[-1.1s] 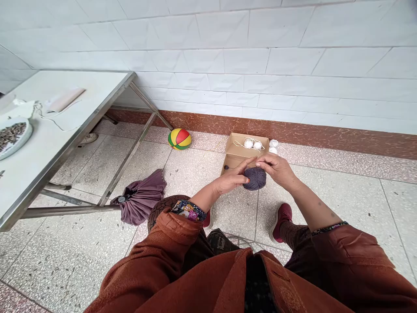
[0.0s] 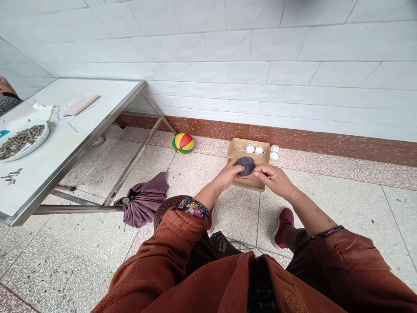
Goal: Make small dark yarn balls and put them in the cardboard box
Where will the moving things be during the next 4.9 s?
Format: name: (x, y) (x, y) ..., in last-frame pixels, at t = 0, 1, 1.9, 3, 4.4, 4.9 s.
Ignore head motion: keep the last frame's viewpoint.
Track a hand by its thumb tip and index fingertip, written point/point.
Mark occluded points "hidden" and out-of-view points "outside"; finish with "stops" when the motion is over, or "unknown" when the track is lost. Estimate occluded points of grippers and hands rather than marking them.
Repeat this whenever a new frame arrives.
dark purple yarn ball: (245, 166) (241, 178) (246, 203) (252, 213) (245, 206) (250, 213)
left hand: (245, 169)/(248, 160) (246, 184)/(245, 169) (250, 207)/(249, 193) (250, 220)/(255, 197) (252, 209)/(247, 199) (245, 217)/(252, 205)
right hand: (254, 173)/(253, 177) (250, 185)/(248, 187) (253, 200)/(251, 202) (257, 198)/(256, 201) (253, 218)/(250, 219) (258, 203)/(257, 206)

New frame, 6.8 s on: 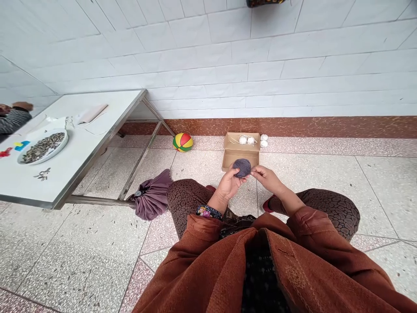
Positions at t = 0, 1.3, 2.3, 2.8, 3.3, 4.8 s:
dark purple yarn ball: (242, 168) (239, 168) (243, 170) (232, 157) (234, 152) (243, 161)
left hand: (241, 170)/(243, 163) (249, 175)/(240, 160) (240, 171)/(244, 162) (239, 163)/(232, 149) (238, 158)/(236, 145) (247, 169)/(246, 153)
right hand: (251, 172)/(251, 176) (247, 172)/(247, 175) (246, 164)/(246, 166) (239, 157)/(239, 160) (240, 152)/(242, 155) (245, 156)/(243, 159)

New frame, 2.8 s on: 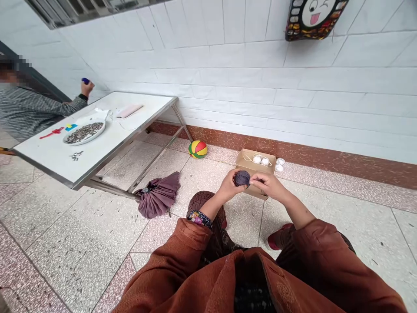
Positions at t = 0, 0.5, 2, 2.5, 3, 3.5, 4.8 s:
dark purple yarn ball: (242, 179) (246, 175) (254, 186) (253, 180) (248, 180) (249, 178) (254, 193)
left hand: (248, 188)/(244, 171) (249, 183)/(249, 167) (256, 196)/(258, 178) (252, 187)/(254, 172) (252, 188)/(252, 174) (248, 185)/(252, 171) (252, 200)/(259, 178)
right hand: (250, 182)/(250, 185) (252, 175)/(253, 179) (256, 182)/(254, 184) (258, 179)/(257, 182) (255, 181)/(253, 183) stops

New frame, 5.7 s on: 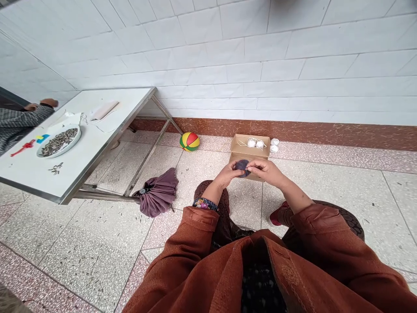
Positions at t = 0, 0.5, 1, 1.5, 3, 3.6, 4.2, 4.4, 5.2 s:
dark purple yarn ball: (242, 168) (242, 164) (251, 179) (239, 162) (238, 148) (249, 158) (245, 148) (247, 152) (243, 151)
left hand: (245, 173)/(245, 162) (239, 168)/(243, 156) (246, 183)/(252, 163) (239, 167)/(240, 157) (237, 151)/(238, 146) (244, 161)/(251, 145) (247, 151)/(246, 142) (250, 156)/(249, 145) (247, 154)/(245, 146)
right hand: (248, 168)/(246, 170) (250, 167)/(249, 170) (250, 164)/(250, 167) (247, 171)/(247, 172) (247, 159)/(246, 162) (251, 147)/(251, 151) (254, 155)/(255, 158) (254, 154)/(254, 157) (251, 159)/(252, 162)

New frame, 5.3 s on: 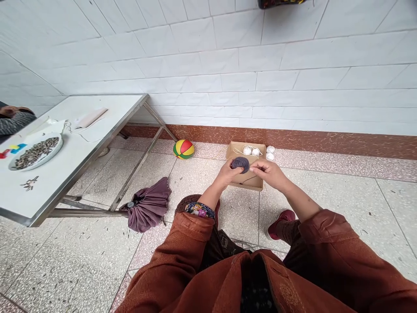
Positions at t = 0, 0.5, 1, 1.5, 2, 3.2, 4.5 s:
left hand: (244, 169)/(243, 160) (244, 167)/(247, 159) (246, 169)/(245, 162) (240, 167)/(249, 164) (240, 165)/(238, 159) (245, 175)/(244, 166) (237, 166)/(234, 155)
right hand: (250, 169)/(250, 172) (251, 167)/(248, 170) (249, 168)/(248, 172) (250, 166)/(249, 170) (243, 178)/(241, 182) (247, 169)/(245, 172) (243, 175)/(242, 179)

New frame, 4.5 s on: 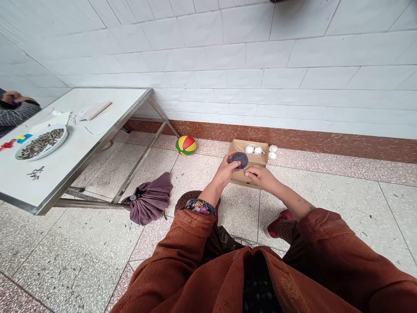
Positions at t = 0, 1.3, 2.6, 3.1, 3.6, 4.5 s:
dark purple yarn ball: (238, 161) (234, 156) hidden (251, 169) (246, 167) (245, 168)
left hand: (241, 163)/(238, 153) (231, 155)/(234, 155) unknown
right hand: (246, 173)/(245, 176) (247, 179)/(242, 179) (249, 170)/(247, 172) (254, 162)/(252, 165) (252, 164)/(250, 167) (251, 163)/(251, 166)

